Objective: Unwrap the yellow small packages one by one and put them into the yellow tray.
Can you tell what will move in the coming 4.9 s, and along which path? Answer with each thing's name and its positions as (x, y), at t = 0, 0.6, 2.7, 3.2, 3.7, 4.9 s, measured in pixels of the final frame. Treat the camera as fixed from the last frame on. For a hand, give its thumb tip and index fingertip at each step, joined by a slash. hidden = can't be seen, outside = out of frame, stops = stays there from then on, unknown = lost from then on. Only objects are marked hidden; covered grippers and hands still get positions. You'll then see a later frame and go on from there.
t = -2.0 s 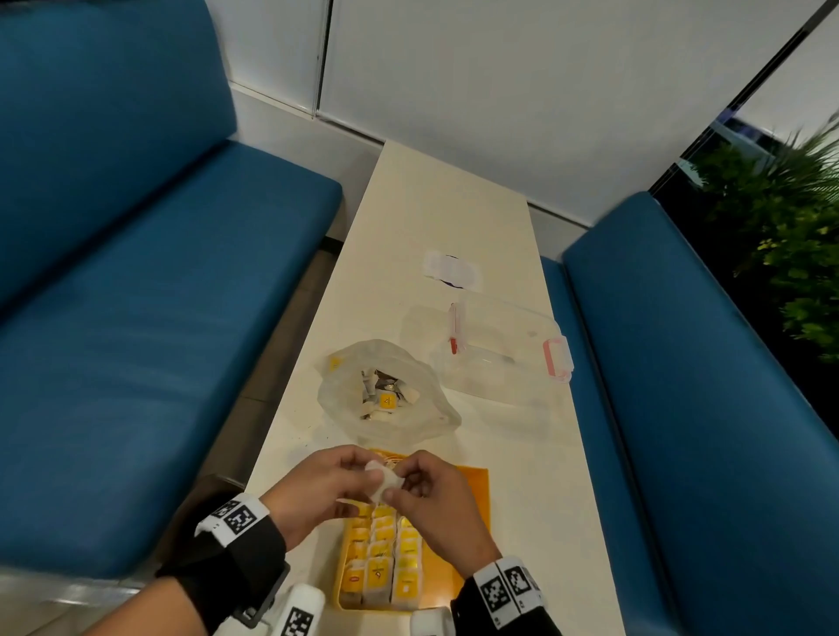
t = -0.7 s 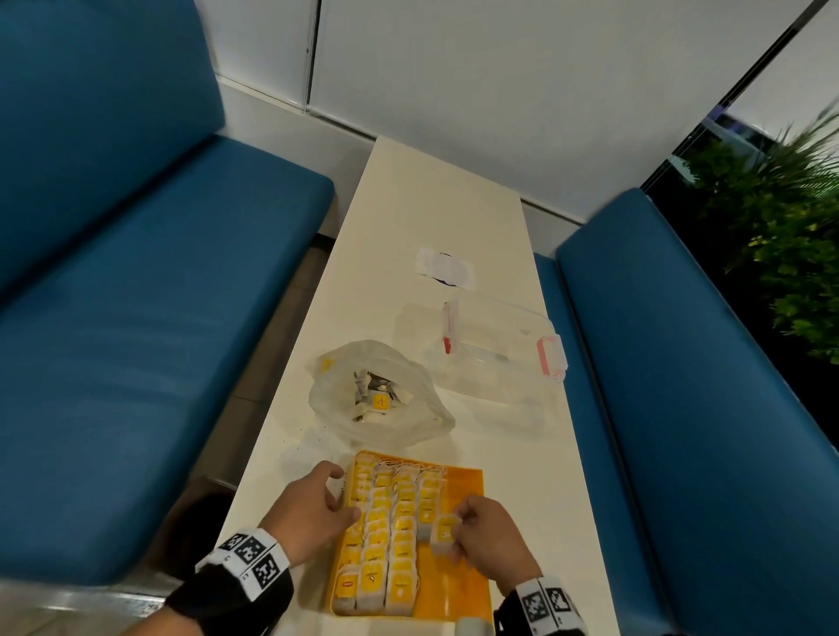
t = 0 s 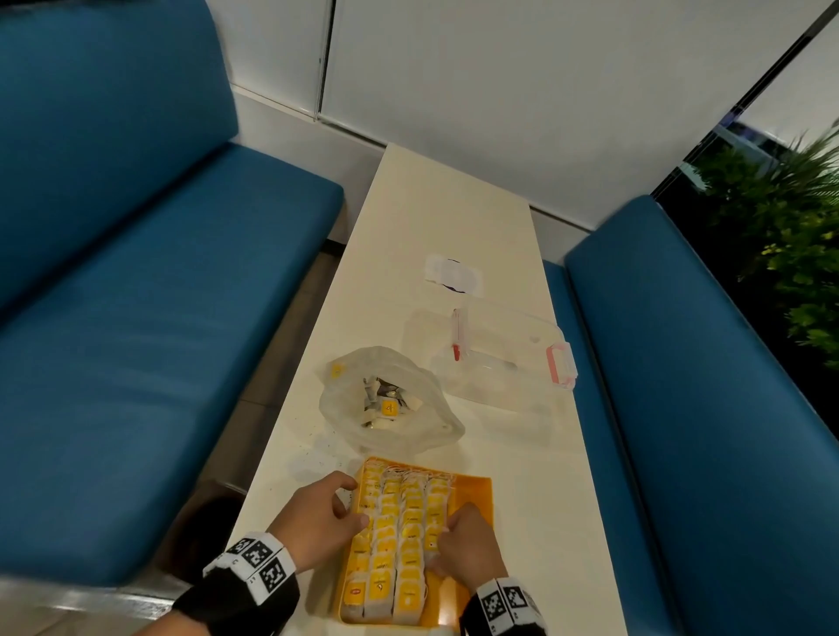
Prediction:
translucent plastic bag: (389, 400) (388, 380) (375, 383) (384, 380) (396, 372) (397, 412)
bunch of tea bags: (388, 400) (393, 385) hidden hidden hidden (410, 385)
left hand: (370, 513)/(361, 482) (337, 366)/(330, 388) unknown
right hand: (447, 541)/(445, 531) (447, 405)/(441, 410) (405, 413)/(389, 399) (413, 413)/(399, 400) (440, 405)/(425, 399) (453, 411)/(469, 369)

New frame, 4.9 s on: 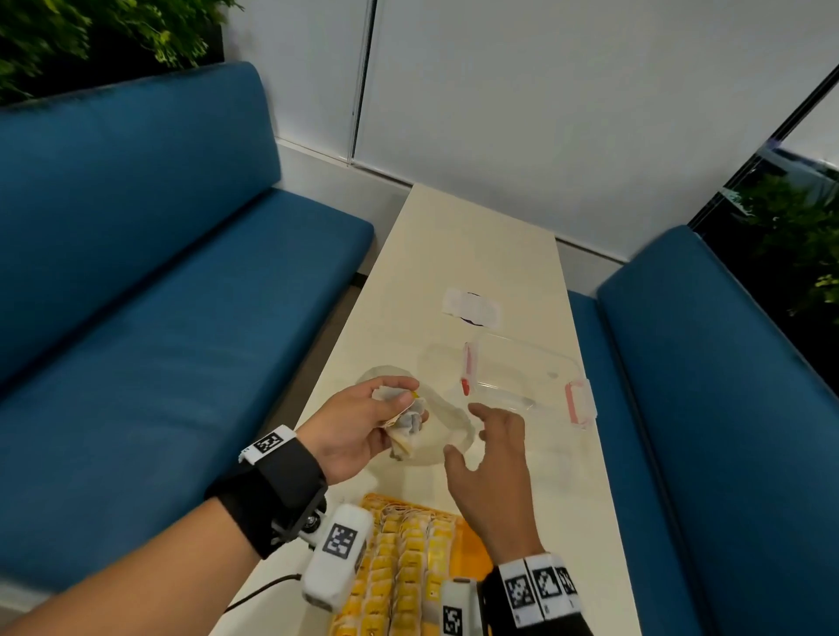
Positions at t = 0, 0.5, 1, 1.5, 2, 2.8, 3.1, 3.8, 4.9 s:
bunch of tea bags: (406, 418) (405, 473) (400, 521) (370, 547) (356, 574) (399, 532) (389, 526) (337, 529) (347, 535)
tea bag with yellow tag: hidden hidden hidden (431, 554) (445, 569) (435, 535) (443, 545) (438, 619) hidden
left hand: (410, 394)/(419, 386) (407, 439)/(421, 427) (405, 490)/(421, 476) (381, 516)/(398, 519) (399, 532)/(387, 546) (436, 552)/(429, 546) (422, 542)/(419, 536) (357, 541)/(358, 514) (369, 484)/(377, 497)
right hand: (448, 448)/(466, 404) (423, 495)/(415, 488) (419, 546)/(407, 539) (443, 547)/(435, 532) (464, 565)/(448, 564) (446, 543)/(444, 521) (456, 550)/(455, 554) (447, 618)/(444, 617) (363, 564)/(355, 549)

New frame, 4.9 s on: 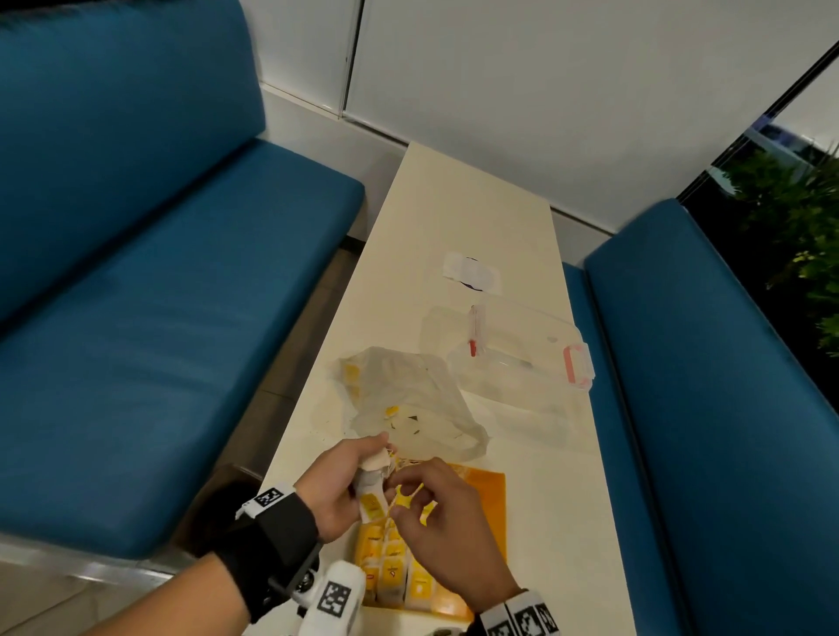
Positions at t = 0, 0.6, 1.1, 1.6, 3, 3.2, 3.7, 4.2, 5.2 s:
bunch of tea bags: (372, 484) (384, 454) (398, 463) (410, 462) (384, 476) (384, 475) (380, 473) (389, 488) (388, 491)
tea bag with yellow tag: hidden (407, 472) (435, 474) (446, 463) (445, 559) stops
left hand: (391, 437)/(399, 450) (388, 420)/(399, 424) (433, 489)/(433, 461) (446, 476)/(440, 479) (411, 485)/(401, 491) (411, 485)/(400, 492) (411, 460)/(405, 474) (408, 443)/(421, 469) (420, 510)/(414, 503)
right hand: (394, 509)/(387, 494) (406, 483)/(421, 485) (458, 486)/(453, 482) (449, 472)/(446, 472) (459, 558)/(457, 547) (456, 554)/(457, 548) (457, 527)/(461, 515) (404, 486)/(397, 476) (461, 510)/(461, 515)

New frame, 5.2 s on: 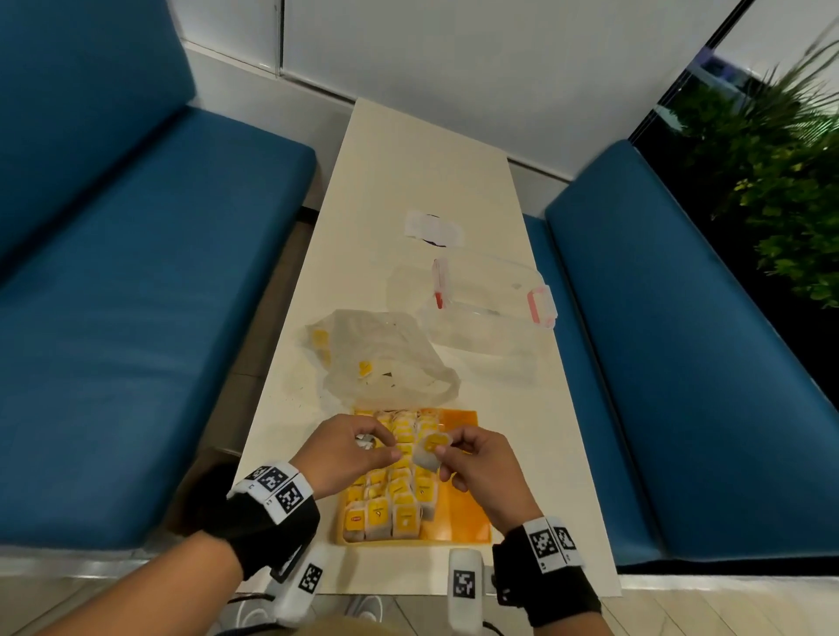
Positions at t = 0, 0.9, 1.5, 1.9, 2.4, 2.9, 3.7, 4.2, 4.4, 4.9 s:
bunch of tea bags: (367, 441) (344, 451) (344, 454) (344, 454) (344, 455) (349, 450) (368, 437) (349, 436) (356, 439) (383, 447)
tea bag with yellow tag: (434, 446) (428, 516) (425, 512) (425, 511) (425, 508) (425, 498) stops
tea bag with yellow tag: hidden hidden hidden hidden hidden hidden hidden (435, 482) (444, 490) (421, 451)
left hand: (400, 453)/(394, 448) (362, 466)/(367, 433) (361, 464)/(370, 431) (361, 464)/(370, 432) (362, 465)/(372, 433) (364, 406)/(375, 428) (372, 418)/(394, 421) (358, 415)/(375, 411) (363, 421)/(383, 416) (416, 456)/(422, 446)
right hand: (438, 449)/(439, 452) (440, 515)/(437, 505) (425, 512)/(434, 489) (419, 514)/(428, 492) (425, 502)/(432, 484) (432, 471)/(441, 448) (381, 451)/(379, 426) (452, 477)/(446, 467) (459, 490)/(461, 469) (428, 458)/(429, 435)

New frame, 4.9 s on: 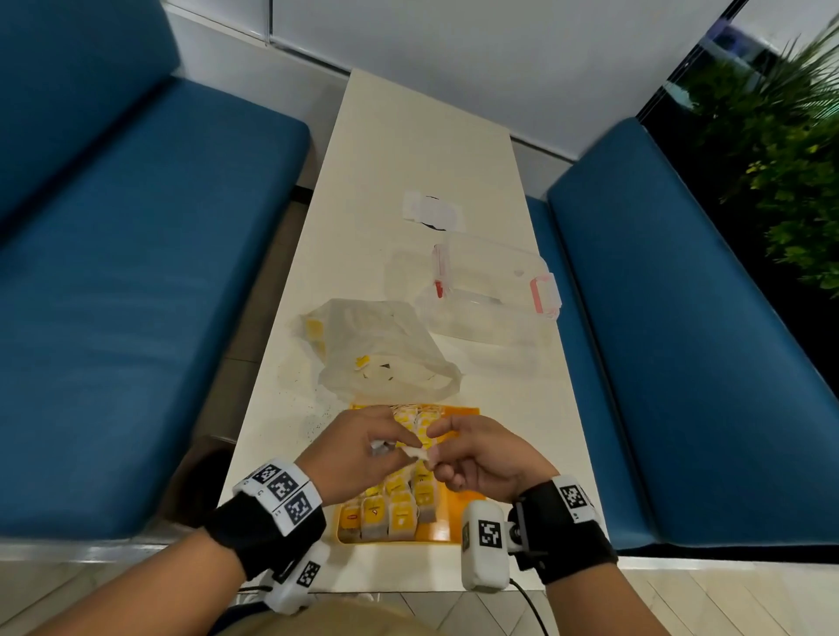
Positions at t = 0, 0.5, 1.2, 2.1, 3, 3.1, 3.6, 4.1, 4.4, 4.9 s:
bunch of tea bags: (381, 447) (382, 438) (333, 441) (335, 447) (367, 439) (370, 439) (373, 439) (363, 432) (386, 422) (411, 423)
tea bag with yellow tag: (421, 450) (418, 433) (430, 516) (420, 514) (427, 523) stops
tea bag with yellow tag: hidden hidden hidden hidden hidden hidden hidden (436, 451) (426, 439) (439, 422)
left hand: (415, 457)/(422, 446) (417, 446)/(410, 447) (357, 451)/(341, 424) (355, 448)/(347, 436) (374, 421)/(393, 421) (376, 419)/(395, 421) (378, 421)/(402, 426) (364, 410)/(384, 420) (410, 432)/(419, 419) (431, 435)/(428, 435)
right hand: (429, 458)/(429, 433) (426, 437)/(428, 437) (448, 507)/(440, 504) (429, 503)/(430, 501) (380, 455)/(365, 444) (382, 454)/(371, 442) (391, 449)/(374, 432) (434, 447)/(432, 444) (442, 437)/(440, 435) (446, 424)/(444, 413)

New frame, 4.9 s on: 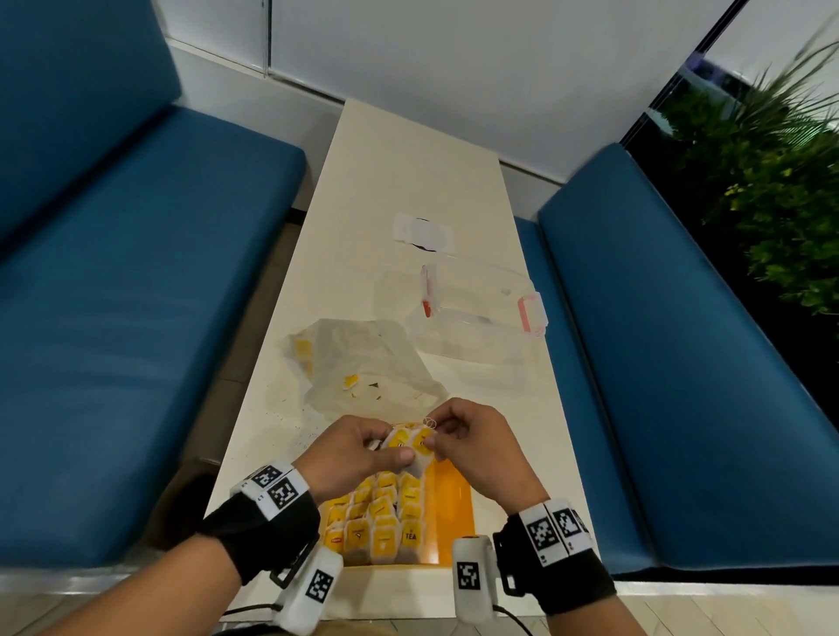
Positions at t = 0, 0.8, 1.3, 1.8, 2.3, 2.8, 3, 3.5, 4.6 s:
bunch of tea bags: (395, 442) (338, 443) (330, 452) (326, 459) (389, 449) (343, 444) (320, 453) stops
tea bag with yellow tag: (423, 441) (441, 444) (434, 443) (432, 448) (433, 453) (435, 458) (435, 458) hidden hidden
tea bag with yellow tag: hidden hidden hidden hidden (409, 449) (451, 472) (436, 528) (432, 482) (431, 449)
left hand: (415, 454)/(412, 454) (349, 447)/(336, 425) (341, 458)/(331, 433) (349, 467)/(326, 471) (426, 460)/(402, 460) (373, 444)/(365, 444) (343, 457)/(336, 439) (339, 458)/(332, 422) (332, 458)/(332, 416)
right hand: (430, 442)/(428, 431) (444, 441)/(447, 440) (436, 441)/(444, 441) (434, 442)/(439, 436) (418, 458)/(415, 445) (450, 470)/(447, 469) (444, 507)/(434, 509) (443, 478)/(437, 484) (439, 451)/(451, 450)

